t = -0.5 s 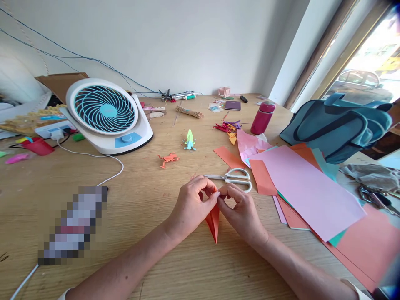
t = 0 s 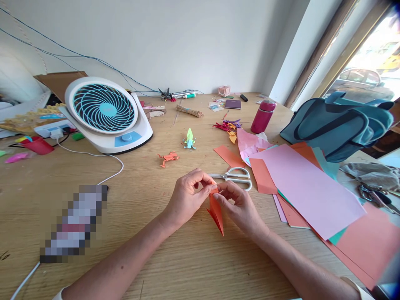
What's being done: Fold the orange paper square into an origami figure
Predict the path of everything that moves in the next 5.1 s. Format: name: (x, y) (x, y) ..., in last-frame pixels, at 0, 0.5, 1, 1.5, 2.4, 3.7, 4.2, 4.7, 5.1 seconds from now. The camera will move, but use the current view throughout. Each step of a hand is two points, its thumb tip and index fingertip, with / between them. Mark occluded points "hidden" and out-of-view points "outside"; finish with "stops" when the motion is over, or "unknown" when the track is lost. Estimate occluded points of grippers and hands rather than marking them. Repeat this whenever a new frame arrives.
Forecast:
partly folded orange origami paper: (216, 210) (213, 212) (212, 211) (211, 194) (209, 194) (213, 192) (215, 197) (207, 216) (206, 226)
left hand: (214, 184)/(214, 189) (216, 190)/(217, 194) (216, 192)/(216, 194) (215, 188)/(214, 187) (220, 189)/(217, 189) (213, 195)/(223, 191) (216, 201)/(222, 203) (220, 241)/(221, 231) (207, 219)/(207, 212)
right hand: (214, 195)/(213, 195) (216, 195)/(214, 198) (217, 198)/(216, 202) (224, 191)/(219, 189) (218, 198)/(216, 195) (227, 191)/(224, 193) (227, 192)/(223, 195) (228, 211)/(218, 212) (234, 212)/(226, 214)

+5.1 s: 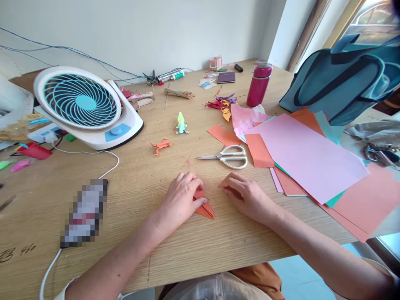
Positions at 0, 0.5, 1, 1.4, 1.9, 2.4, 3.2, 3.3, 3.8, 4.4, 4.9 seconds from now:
partly folded orange origami paper: (203, 205) (204, 197) (205, 192) (208, 189) (208, 190) (209, 191) (209, 189) (210, 188) (211, 189) (207, 190) (204, 194)
left hand: (204, 199)/(202, 192) (204, 193)/(198, 193) (201, 190)/(201, 192) (202, 191)/(201, 195) (205, 193)/(205, 197) (206, 194)/(207, 198) (205, 191)/(208, 196) stops
right hand: (228, 189)/(221, 192) (210, 197)/(210, 200) (216, 191)/(210, 192) (214, 194)/(207, 190) (215, 191)/(208, 191) (216, 193)/(211, 195) (217, 190)/(211, 193) (217, 190)/(211, 194) (217, 188)/(213, 191) (218, 187)/(215, 188) (215, 191)/(211, 194)

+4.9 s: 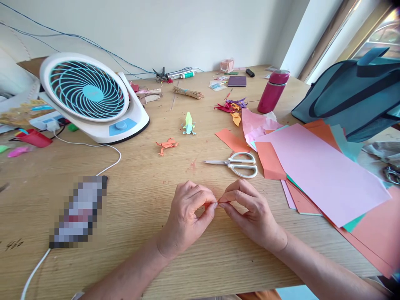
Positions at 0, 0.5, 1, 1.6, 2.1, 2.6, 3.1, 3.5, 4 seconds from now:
partly folded orange origami paper: (212, 204) (214, 200) (212, 199) (206, 202) (213, 213) (205, 204) (208, 213) (218, 192) (218, 189)
left hand: (211, 200)/(216, 207) (206, 195)/(208, 200) (202, 194)/(208, 196) (201, 192)/(201, 201) (212, 200)/(212, 207) (199, 189)/(199, 199) (207, 197)/(209, 201) (201, 184)/(207, 176) (214, 200)/(215, 184)
right hand: (224, 201)/(220, 205) (229, 195)/(229, 200) (229, 196)/(230, 202) (224, 201)/(224, 207) (221, 205)/(226, 215) (219, 204)/(230, 214) (217, 209)/(225, 214) (224, 194)/(231, 199) (222, 195)/(225, 191)

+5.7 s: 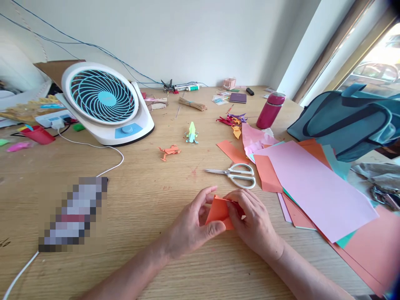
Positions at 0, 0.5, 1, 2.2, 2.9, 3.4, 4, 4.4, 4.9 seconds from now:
partly folded orange origami paper: (219, 212) (221, 204) (224, 207) (201, 212) (204, 222) (205, 226) (204, 221) (204, 224) (205, 225)
left hand: (228, 227)/(219, 189) (209, 211)/(218, 193) (212, 217)/(228, 199) (204, 181)/(218, 191) (212, 191)/(225, 215) (213, 189)/(229, 210) (211, 192)/(217, 213) (212, 191)/(218, 214) (215, 192)/(220, 214)
right hand: (232, 203)/(226, 205) (227, 199)/(224, 203) (229, 197)/(228, 199) (212, 191)/(219, 197) (215, 191)/(217, 196) (220, 191)/(218, 193) (218, 194)/(218, 198) (217, 192)/(217, 196) (218, 191)/(220, 199)

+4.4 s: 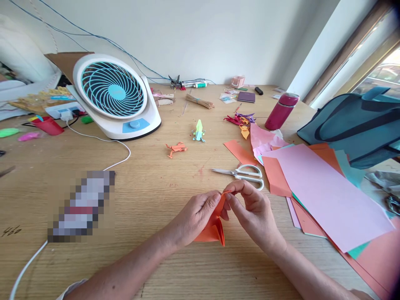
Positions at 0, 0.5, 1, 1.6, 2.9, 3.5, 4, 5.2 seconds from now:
partly folded orange origami paper: (213, 226) (215, 226) (216, 228) (215, 228) (228, 220) (224, 210) (219, 214) (220, 206)
left hand: (222, 192)/(228, 216) (225, 194)/(230, 217) (226, 198)/(227, 217) (225, 197)/(224, 216) (231, 221)/(233, 213) (222, 209)/(230, 207) (220, 203)/(231, 205) (213, 193)/(221, 191)
right hand: (227, 193)/(227, 198) (229, 192)/(230, 201) (230, 191)/(229, 203) (226, 195)/(226, 199) (235, 194)/(234, 200) (234, 197)/(231, 200) (228, 201)/(228, 201) (239, 187)/(237, 186)

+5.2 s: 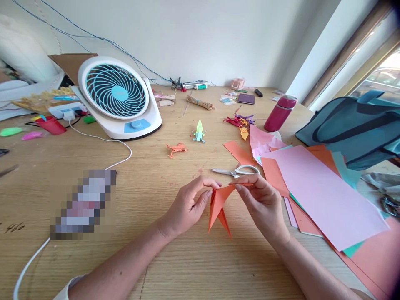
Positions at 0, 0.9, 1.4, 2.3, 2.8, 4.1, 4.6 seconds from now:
partly folded orange origami paper: (219, 204) (228, 211) (228, 214) (224, 198) (227, 199) (226, 196) (230, 197)
left hand: (212, 191)/(220, 190) (219, 205)/(225, 206) (221, 204)/(222, 204) (214, 197)/(221, 186) (217, 198)/(221, 198) (219, 196)/(219, 200) (220, 199)/(219, 205)
right hand: (237, 186)/(236, 185) (232, 185)/(232, 187) (229, 192)/(230, 194) (232, 193)/(233, 199) (234, 187)/(235, 178) (230, 194)/(230, 196) (223, 199)/(225, 202)

